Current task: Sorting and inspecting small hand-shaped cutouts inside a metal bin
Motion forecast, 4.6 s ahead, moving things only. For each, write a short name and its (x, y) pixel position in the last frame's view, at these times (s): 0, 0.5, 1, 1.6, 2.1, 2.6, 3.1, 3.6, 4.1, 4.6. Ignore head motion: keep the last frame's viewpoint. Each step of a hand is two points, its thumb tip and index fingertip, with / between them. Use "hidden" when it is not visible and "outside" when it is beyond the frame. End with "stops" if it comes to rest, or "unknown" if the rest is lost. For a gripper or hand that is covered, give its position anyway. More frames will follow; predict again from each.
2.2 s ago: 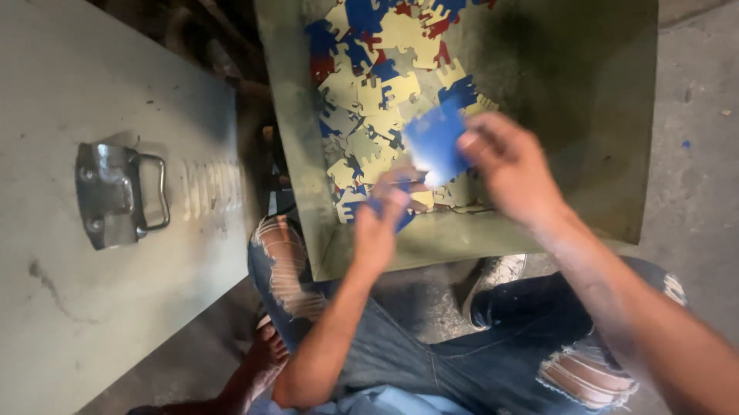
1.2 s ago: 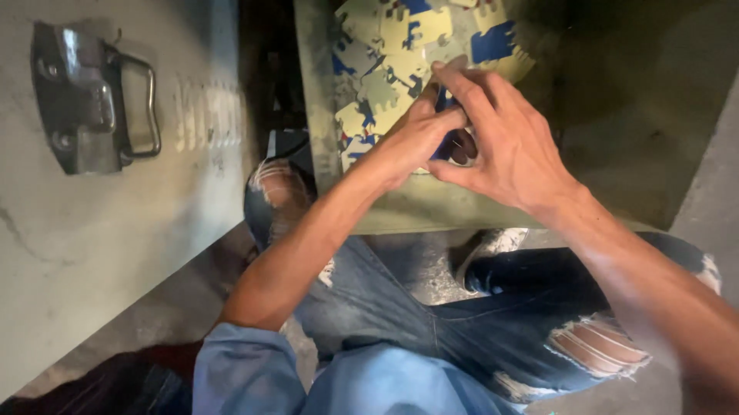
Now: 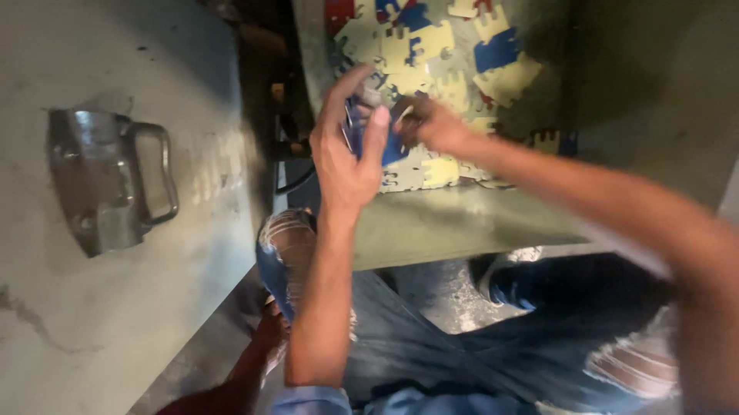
stack of blue cutouts: (358, 127) outside outside outside (449, 21) (446, 44) outside outside outside (400, 28)
blue notched cutout: (497, 51) (497, 51) (488, 45) (491, 21) (480, 34) hidden hidden hidden hidden hidden
blue notched cutout: (443, 137) (443, 137) (443, 137) (443, 137) (443, 137) (443, 137) (443, 137) (436, 138) (437, 100) (439, 3)
left hand: (381, 116)/(370, 72) (420, 5)/outside outside outside outside (453, 47)/(461, 36) outside outside outside outside
right hand: (400, 130)/(396, 108) (484, 9)/(481, 11) (475, 59)/(525, 30) (506, 17)/outside (499, 20)/(496, 14) (454, 101)/outside (469, 66)/(478, 40) (455, 136)/(454, 118) (469, 75)/(452, 74) outside

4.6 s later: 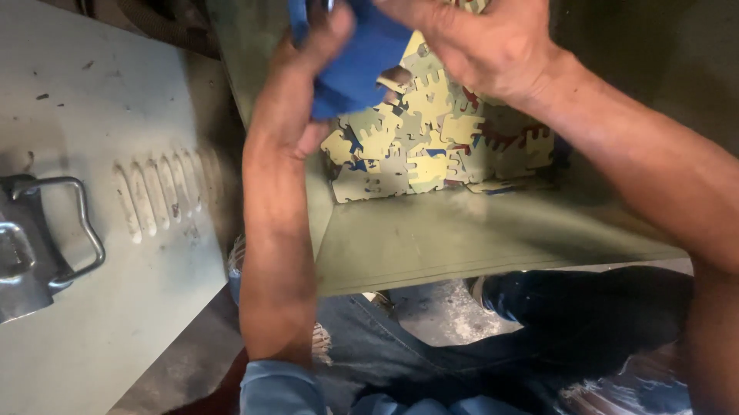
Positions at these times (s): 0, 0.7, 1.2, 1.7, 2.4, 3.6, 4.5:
stack of blue cutouts: (341, 69) (255, 15) (232, 14) (230, 11) (276, 39) (372, 80) (509, 91)
blue notched cutout: outside outside outside (369, 6) (456, 87) hidden hidden
left hand: (340, 29)/(358, 2) (278, 17)/outside outside outside (293, 18)/outside (338, 27)/(390, 1) (490, 113)/(480, 102)
right hand: (408, 16)/outside (404, 28)/outside (403, 61)/(401, 10) (405, 60)/(410, 15) (480, 72)/(465, 77) (475, 112)/(468, 101) (515, 152)/(548, 58)

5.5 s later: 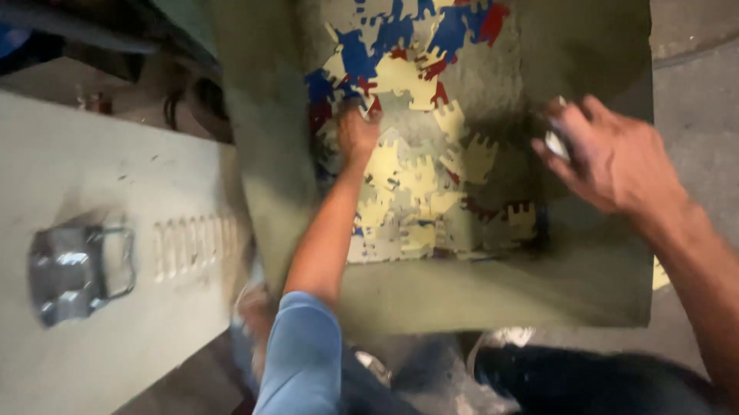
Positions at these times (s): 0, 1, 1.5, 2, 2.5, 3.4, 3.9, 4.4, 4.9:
stack of blue cutouts: (560, 138) (605, 137) (607, 126) (623, 126) (533, 243) (521, 250) (524, 246) (527, 245) (522, 240)
blue notched cutout: hidden hidden (427, 151) (430, 196) stops
blue notched cutout: hidden hidden hidden (406, 199) (408, 212) (402, 216) (406, 217) (407, 219) (414, 215)
left hand: (378, 119)/(364, 118) (348, 48)/(342, 42) (392, 185)/(407, 170) (391, 212)/(396, 185) (392, 200)/(398, 184) (398, 233)/(401, 193) (394, 220)/(403, 209) (414, 217)/(398, 204) (422, 224)/(398, 194)
right hand: (542, 150)/(555, 120) (588, 142)/(593, 107) (590, 120)/(598, 95) (597, 122)/(608, 96) (570, 189)/(522, 188) (590, 206)/(499, 193) (592, 206)/(500, 187) (596, 207)/(505, 188) (591, 201)/(502, 185)

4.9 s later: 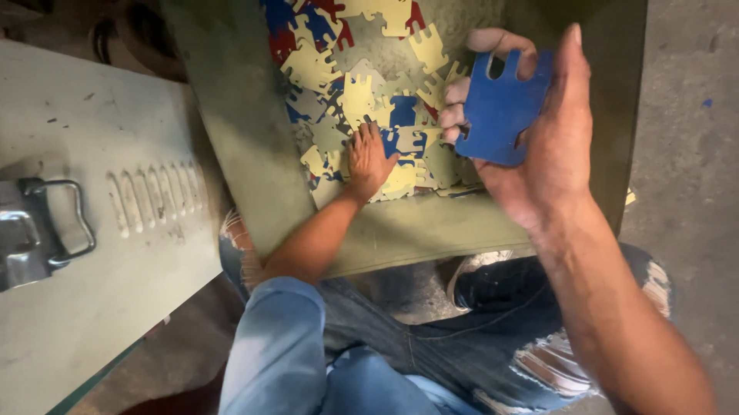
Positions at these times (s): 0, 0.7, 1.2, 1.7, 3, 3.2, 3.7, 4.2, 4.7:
stack of blue cutouts: (503, 107) (506, 112) (493, 112) (497, 113) (496, 124) (485, 128) (472, 131) (455, 138) (442, 134)
blue notched cutout: hidden (367, 86) (390, 62) hidden hidden hidden hidden hidden hidden
left hand: (399, 152)/(370, 120) (378, 96)/(358, 83) (424, 67)/(412, 33) (388, 149)/(369, 124) (394, 151)/(393, 125) (386, 149)/(384, 124) (380, 106)/(374, 104) (385, 147)/(370, 126) (365, 132)/(356, 122)
right hand: (585, 35)/(480, 43) (578, 51)/(487, 45) (578, 59)/(481, 29) (561, 50)/(497, 35) (524, 75)/(482, 59) (514, 70)/(470, 69) (502, 83)/(476, 67) (458, 109)/(453, 73) (450, 100)/(429, 77)

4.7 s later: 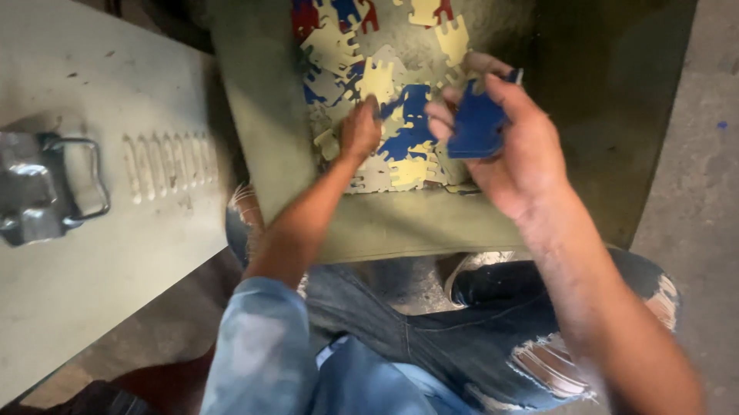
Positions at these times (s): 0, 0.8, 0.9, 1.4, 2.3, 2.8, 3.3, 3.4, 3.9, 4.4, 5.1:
stack of blue cutouts: (479, 119) (512, 120) (516, 130) (531, 129) (551, 111) (522, 125) (520, 121) (512, 119) (542, 112) (541, 116) (549, 112)
blue notched cutout: (416, 99) (416, 99) (416, 99) (421, 106) (519, 117) hidden hidden hidden hidden hidden hidden
blue notched cutout: (409, 139) (409, 139) (409, 139) (409, 139) (419, 132) (421, 130) (451, 34) (512, 80) hidden hidden hidden
blue notched cutout: hidden hidden hidden hidden hidden hidden (430, 141) (431, 141) (435, 141) (438, 53) hidden
left hand: (383, 117)/(375, 106) (415, 65)/(409, 36) (418, 108)/(417, 65) (413, 113)/(416, 77) (512, 92)/(512, 80) (400, 140)/(415, 127) (433, 61)/(425, 41) (480, 92)/(472, 73) (419, 136)/(437, 122) (421, 56)/(401, 27) (423, 151)/(425, 149)
right hand: (496, 83)/(475, 59) (531, 78)/(511, 70) (550, 69)/(531, 81) (576, 64)/(529, 56) (550, 82)/(561, 27) (551, 68)/(508, 66) (573, 69)/(539, 46) (551, 75)/(539, 43) (594, 62)/(552, 41) (584, 67)/(571, 45) (598, 65)/(565, 37)

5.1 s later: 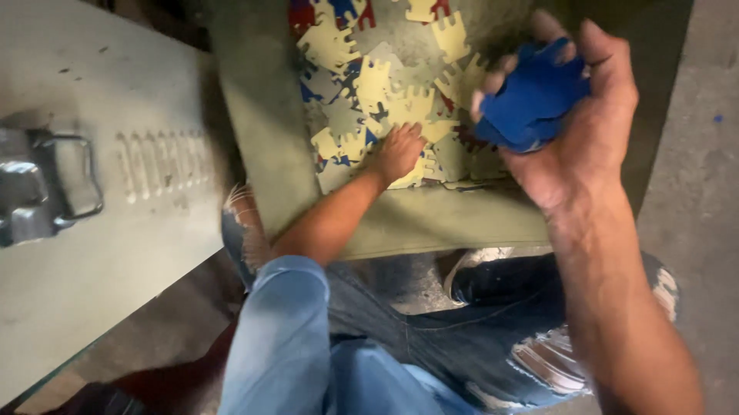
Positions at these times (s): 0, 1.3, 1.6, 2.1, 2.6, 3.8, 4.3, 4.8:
stack of blue cutouts: (533, 97) (540, 95) (513, 96) (508, 108) (540, 104) (508, 103) stops
left hand: (417, 146)/(419, 144) (414, 90)/(414, 78) (358, 138)/(372, 133) (356, 103)/(358, 106) (438, 64)/(437, 43) (344, 160)/(342, 152) (337, 158)/(336, 166) (367, 139)/(362, 131)
right hand: (578, 45)/(546, 20) (543, 77)/(569, 19) (538, 58)/(505, 36) (536, 54)/(509, 31) (571, 50)/(569, 27) (546, 41)/(501, 49) (558, 33)/(527, 56) (559, 34)/(504, 47)

